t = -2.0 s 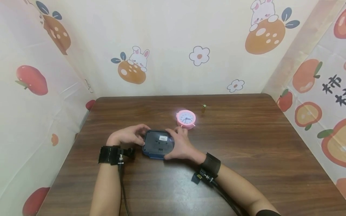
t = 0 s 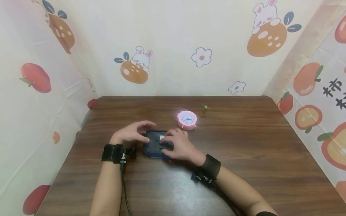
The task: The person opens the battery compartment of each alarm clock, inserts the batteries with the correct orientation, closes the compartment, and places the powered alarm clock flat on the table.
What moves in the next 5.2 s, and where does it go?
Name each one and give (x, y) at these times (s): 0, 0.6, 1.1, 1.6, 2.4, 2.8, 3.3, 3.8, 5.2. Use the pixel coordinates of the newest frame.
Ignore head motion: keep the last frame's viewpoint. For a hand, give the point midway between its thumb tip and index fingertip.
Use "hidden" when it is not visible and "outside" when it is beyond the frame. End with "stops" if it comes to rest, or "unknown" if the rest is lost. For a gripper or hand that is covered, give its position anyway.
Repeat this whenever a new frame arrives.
left hand: (152, 133) (152, 139) (153, 140) (154, 140) (155, 142) stops

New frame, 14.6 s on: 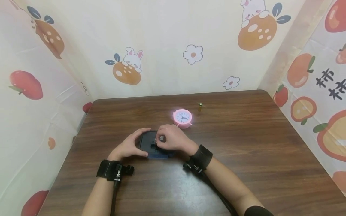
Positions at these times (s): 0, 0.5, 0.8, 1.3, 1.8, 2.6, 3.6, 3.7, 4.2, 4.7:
black battery compartment cover: (157, 143) (158, 142) (159, 142) (160, 141) (161, 141) (162, 141) (162, 141) (163, 141) (164, 140) (166, 139)
right hand: (157, 143) (159, 141) (160, 140) (161, 140) (162, 140) (163, 139) (162, 139) (162, 138) (164, 138) (165, 138)

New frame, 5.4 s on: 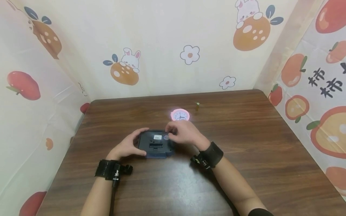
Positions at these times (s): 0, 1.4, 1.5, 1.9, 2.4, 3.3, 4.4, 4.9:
black battery compartment cover: (169, 134) (180, 127) (180, 127) (181, 129) (181, 131) (181, 137) stops
right hand: (167, 134) (178, 129) (178, 129) (178, 131) (179, 134) (184, 140) stops

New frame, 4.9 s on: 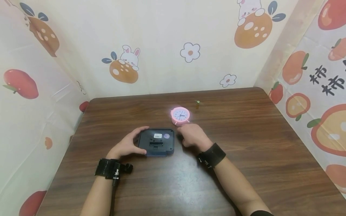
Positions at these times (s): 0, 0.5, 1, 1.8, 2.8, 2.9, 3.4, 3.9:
right hand: (183, 140) (185, 140) (193, 134) (203, 121) (203, 112) (203, 111) (203, 109) (203, 108)

